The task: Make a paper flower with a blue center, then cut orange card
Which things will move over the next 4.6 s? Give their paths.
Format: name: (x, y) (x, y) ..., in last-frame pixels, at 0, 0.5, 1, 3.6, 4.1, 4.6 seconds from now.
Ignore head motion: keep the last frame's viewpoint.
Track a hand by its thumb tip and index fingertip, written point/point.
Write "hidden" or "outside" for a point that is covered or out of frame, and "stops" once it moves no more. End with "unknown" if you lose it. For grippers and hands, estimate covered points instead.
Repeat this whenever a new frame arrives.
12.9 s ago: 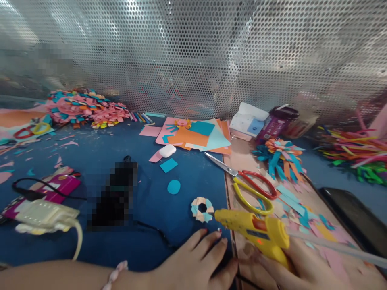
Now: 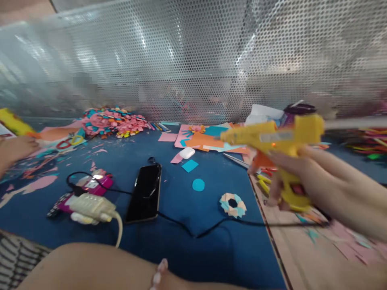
yellow hot glue gun: (284, 145) (163, 146) (120, 146) stops
blue paper circle: (198, 184) (198, 184) (198, 184) (233, 198) (233, 198) (235, 201)

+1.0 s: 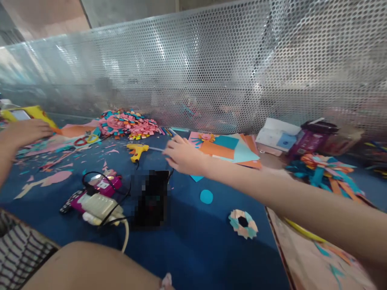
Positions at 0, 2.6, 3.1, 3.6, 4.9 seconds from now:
blue paper circle: (206, 197) (247, 218) stops
right hand: (168, 161)/(168, 159) (270, 250)/(248, 236) (270, 246)/(248, 235) (274, 226)/(257, 222) (273, 218)/(258, 208)

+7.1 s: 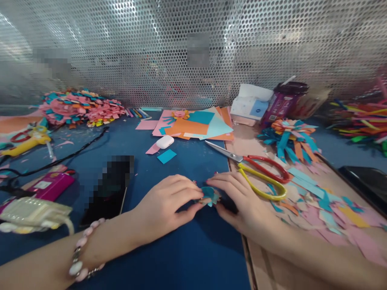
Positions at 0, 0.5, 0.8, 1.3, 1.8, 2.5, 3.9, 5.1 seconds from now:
peach and light blue paper flower: (209, 196) (209, 203) (207, 207) (208, 213) (209, 214) (213, 239) (210, 221) (208, 211)
blue paper circle: (209, 193) (208, 198) (208, 201) (208, 208) (208, 212) hidden (210, 220) (208, 206)
left hand: (199, 204)/(205, 199) (201, 215)/(203, 191) (194, 206)/(203, 181) (197, 210)/(202, 182) (198, 216)/(203, 183) (195, 229)/(218, 232) (196, 215)/(204, 221) (195, 207)/(204, 211)
right hand: (217, 200)/(207, 187) (218, 201)/(213, 200) (215, 209)/(212, 205) (215, 207)/(213, 210) (216, 211)/(215, 214) (221, 229)/(214, 236) (218, 217)/(214, 207) (223, 208)/(216, 208)

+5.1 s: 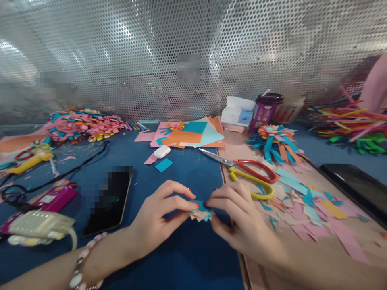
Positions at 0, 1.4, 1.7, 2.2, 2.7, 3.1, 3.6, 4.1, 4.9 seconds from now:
peach and light blue paper flower: (201, 212) (200, 209) (200, 214) (200, 205) (200, 199) stops
blue paper circle: (200, 206) (198, 207) (198, 212) (200, 202) stops
left hand: (189, 208)/(196, 211) (194, 208)/(197, 205) (195, 214)/(199, 211) (194, 201)/(193, 195) (195, 199)/(193, 193) (195, 198)/(194, 199) (194, 201)/(192, 203) (194, 199)/(194, 202) (196, 205)/(196, 202)
right hand: (214, 207)/(208, 208) (211, 208)/(206, 208) (209, 210)/(204, 212) (210, 198)/(208, 202) (207, 201)/(200, 195) (206, 199)/(201, 194) (205, 201)/(199, 195) (207, 199)/(199, 194) (211, 200)/(203, 197)

